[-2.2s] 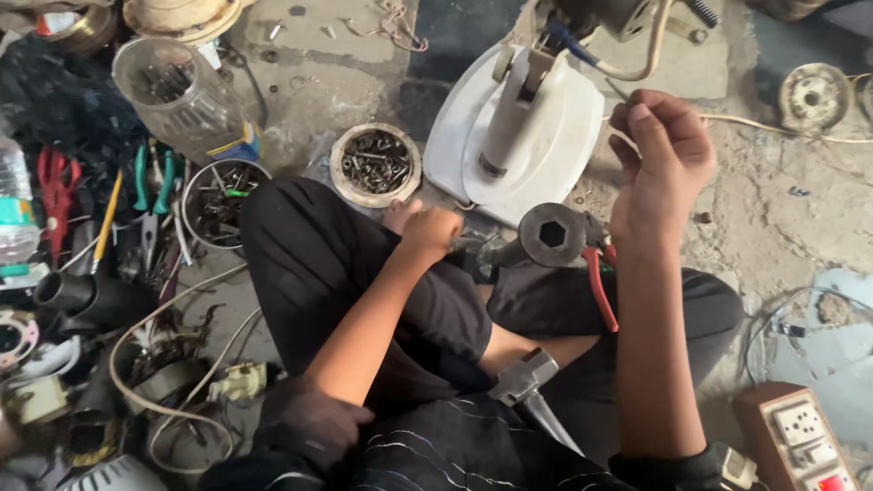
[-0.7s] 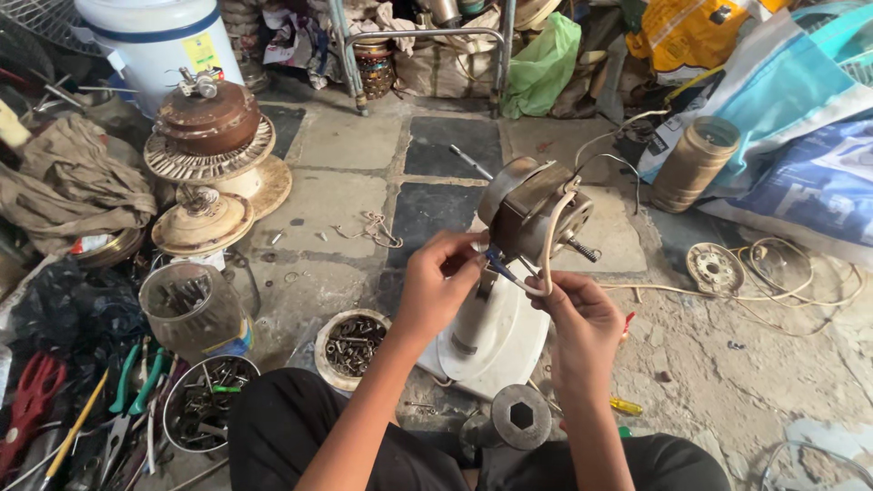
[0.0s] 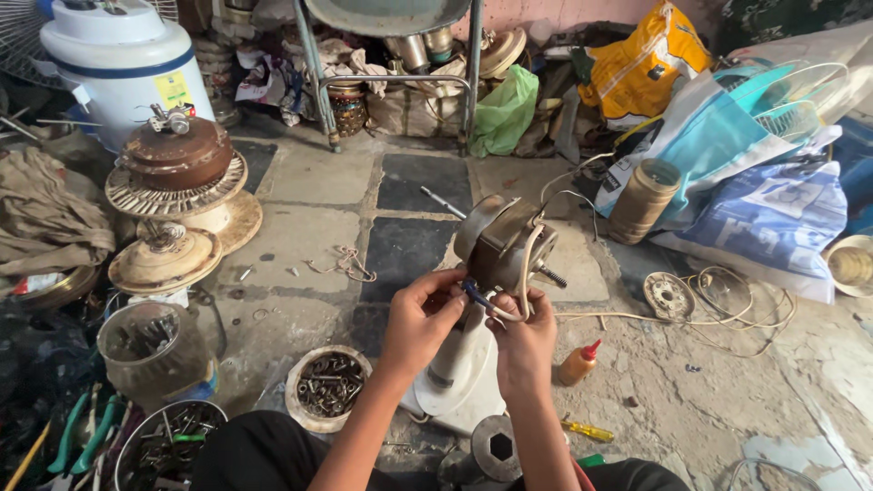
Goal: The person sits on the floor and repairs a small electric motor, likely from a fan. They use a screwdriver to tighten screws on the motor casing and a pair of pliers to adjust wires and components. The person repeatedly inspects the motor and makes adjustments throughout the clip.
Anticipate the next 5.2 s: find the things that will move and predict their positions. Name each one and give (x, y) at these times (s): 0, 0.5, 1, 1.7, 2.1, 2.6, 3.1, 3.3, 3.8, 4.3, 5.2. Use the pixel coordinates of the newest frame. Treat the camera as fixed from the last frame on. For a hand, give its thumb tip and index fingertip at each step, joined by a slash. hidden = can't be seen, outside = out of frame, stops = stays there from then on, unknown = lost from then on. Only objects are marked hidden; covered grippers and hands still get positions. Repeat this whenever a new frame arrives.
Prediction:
fan motor on white stand with attached cord: (499, 251) (509, 244) (499, 236) (508, 241) (505, 240) (508, 239) (507, 246) (505, 247) (512, 261) (515, 260) (519, 242)
left hand: (462, 299)/(465, 274) (491, 320)/(494, 287) (481, 320)/(484, 283) (467, 271)/(457, 262) (473, 271)/(464, 262) (474, 274)/(461, 255) (474, 277)/(468, 266) (451, 294)/(452, 273) (396, 436)/(397, 436) (416, 449)/(409, 439) (423, 413)/(417, 409)
right hand: (503, 297)/(514, 293) (524, 287)/(529, 280) (506, 298)/(521, 277) (517, 289)/(522, 288) (512, 289)/(516, 288) (512, 292)/(519, 292) (513, 296)/(519, 297) (516, 299)/(523, 297) (527, 293)/(531, 293) stops

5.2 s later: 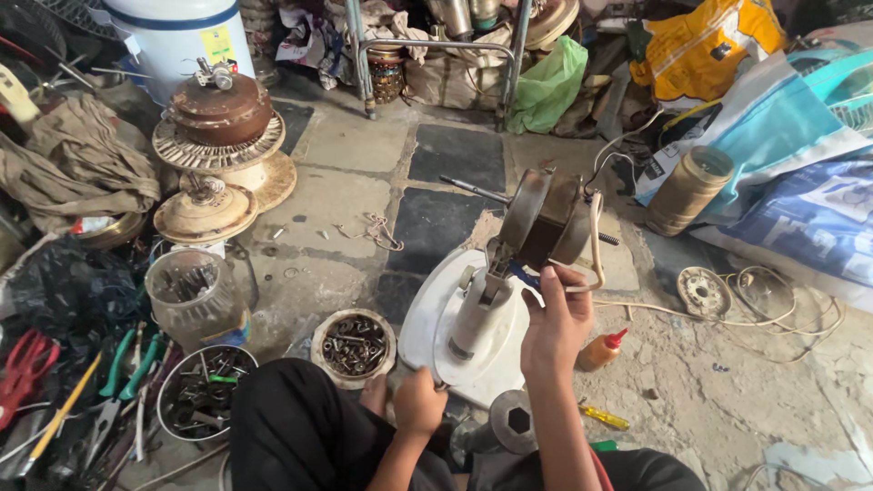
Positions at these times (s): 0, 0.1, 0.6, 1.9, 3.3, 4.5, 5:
left hand: (436, 385)/(431, 382) (437, 364)/(430, 356) (502, 252)/(499, 247) (509, 257)/(508, 252) (515, 262)/(512, 257) (510, 255)/(489, 241) (509, 254)/(494, 240)

